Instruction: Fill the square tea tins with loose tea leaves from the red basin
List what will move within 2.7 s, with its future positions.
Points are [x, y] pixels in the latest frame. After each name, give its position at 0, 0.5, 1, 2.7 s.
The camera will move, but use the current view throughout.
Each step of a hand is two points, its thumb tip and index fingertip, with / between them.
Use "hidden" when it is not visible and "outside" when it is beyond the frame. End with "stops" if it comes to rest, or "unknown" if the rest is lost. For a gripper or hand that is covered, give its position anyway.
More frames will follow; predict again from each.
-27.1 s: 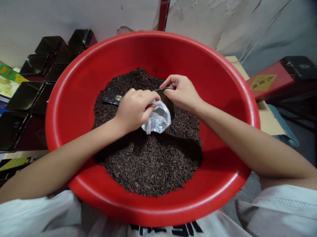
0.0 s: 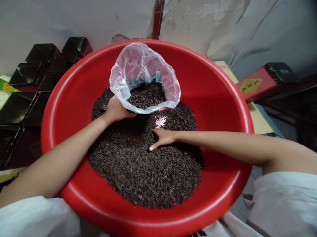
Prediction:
red and black square tea tin: [145, 97] [141, 91] [150, 102] hidden
clear plastic liner bag: [144, 78] [131, 64] [151, 83] hidden
left hand: [137, 114]/[132, 98] [139, 108]/[127, 90] [142, 120]/[137, 100] unknown
right hand: [148, 152]/[150, 132] [148, 148]/[150, 135] [152, 167]/[147, 137] [146, 100]/[143, 92]

